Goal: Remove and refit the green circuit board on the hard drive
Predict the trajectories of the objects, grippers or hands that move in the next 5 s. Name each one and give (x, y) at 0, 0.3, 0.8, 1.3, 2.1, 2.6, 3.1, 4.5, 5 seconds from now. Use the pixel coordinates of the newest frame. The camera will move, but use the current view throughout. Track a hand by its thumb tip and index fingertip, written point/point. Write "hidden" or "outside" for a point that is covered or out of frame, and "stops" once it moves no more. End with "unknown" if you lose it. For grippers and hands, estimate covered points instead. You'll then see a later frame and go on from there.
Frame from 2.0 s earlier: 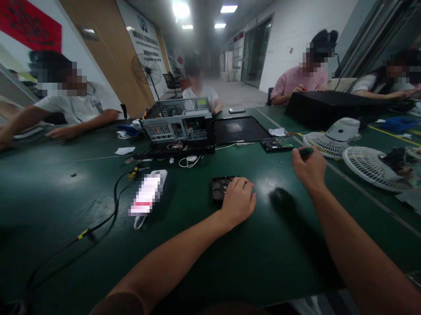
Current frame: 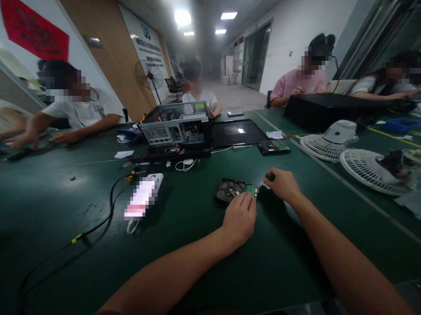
black hard drive: (236, 192) (235, 191) (234, 192) (236, 192) (234, 191) (234, 192) (235, 192) (238, 183) (239, 180)
screwdriver with dark green handle: (270, 178) (259, 182) (255, 184) (261, 181) (258, 182) (256, 184) (262, 180) (278, 169) (272, 165)
left hand: (255, 211)/(256, 197) (256, 212)/(257, 197) (256, 212)/(257, 197) (256, 212)/(257, 197) (256, 212)/(257, 197) (256, 212)/(257, 197) (257, 212)/(257, 197) (250, 203)/(246, 190) (245, 197)/(244, 185)
right hand: (267, 177)/(267, 177) (256, 182)/(253, 181) (253, 185)/(251, 185) (258, 181)/(256, 181) (255, 183)/(255, 183) (253, 185)/(251, 184) (257, 179)/(256, 179) (272, 163)/(274, 159) (270, 166)/(280, 152)

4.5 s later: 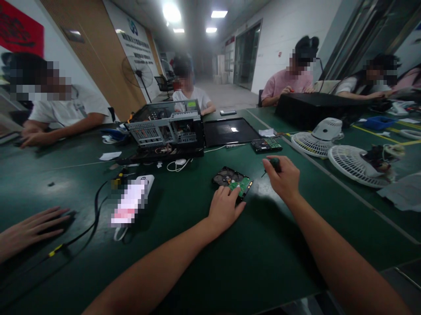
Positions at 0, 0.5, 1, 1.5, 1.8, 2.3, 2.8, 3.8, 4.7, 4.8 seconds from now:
screwdriver with dark green handle: (270, 166) (265, 162) (261, 165) (260, 165) (262, 163) (260, 164) stops
left hand: (244, 202)/(240, 188) (239, 196)/(238, 183) (239, 196)/(238, 183) (239, 197)/(239, 183) (238, 197)/(239, 183) (238, 198)/(239, 183) stops
right hand: (265, 161)/(267, 157) (263, 164)/(272, 150) (260, 166)/(266, 152) (258, 166)/(265, 151) (262, 164)/(268, 150) (260, 165)/(266, 153) stops

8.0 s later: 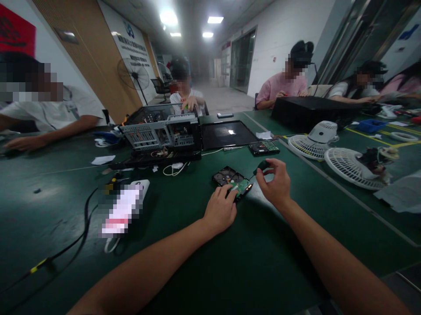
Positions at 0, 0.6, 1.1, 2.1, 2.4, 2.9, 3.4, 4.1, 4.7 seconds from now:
screwdriver with dark green handle: (259, 169) (259, 169) (258, 169) (255, 172) (253, 173) (251, 172) (251, 174) (262, 171) (263, 171)
right hand: (258, 170)/(267, 159) (256, 170)/(264, 159) (257, 171)/(264, 157) (252, 174)/(258, 165) (250, 175)/(255, 165) (248, 175)/(252, 168) (248, 176)/(250, 169) (261, 169)/(264, 161) (260, 169)/(264, 159)

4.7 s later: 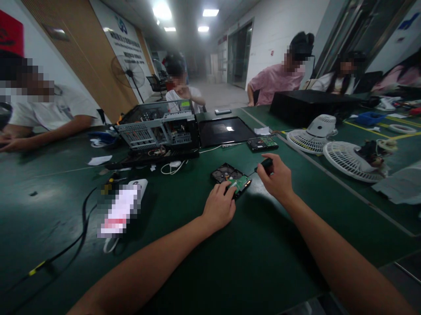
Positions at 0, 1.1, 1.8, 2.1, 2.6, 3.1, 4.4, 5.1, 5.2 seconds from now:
right hand: (259, 165)/(262, 155) (268, 155)/(257, 154) (270, 154)/(261, 159) (269, 155)/(259, 155) (267, 156)/(260, 161) stops

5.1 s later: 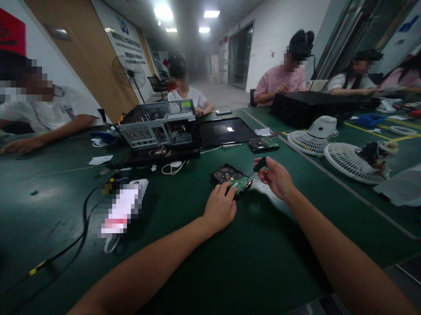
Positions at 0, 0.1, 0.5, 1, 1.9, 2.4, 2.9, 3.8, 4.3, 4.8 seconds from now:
right hand: (267, 158)/(258, 159) (265, 159)/(259, 162) (268, 157)/(257, 158) (268, 157)/(257, 160) (267, 158)/(259, 160) (260, 163)/(258, 158) (255, 174)/(256, 157) (258, 165)/(257, 159) (254, 168)/(258, 159) (269, 156)/(257, 159)

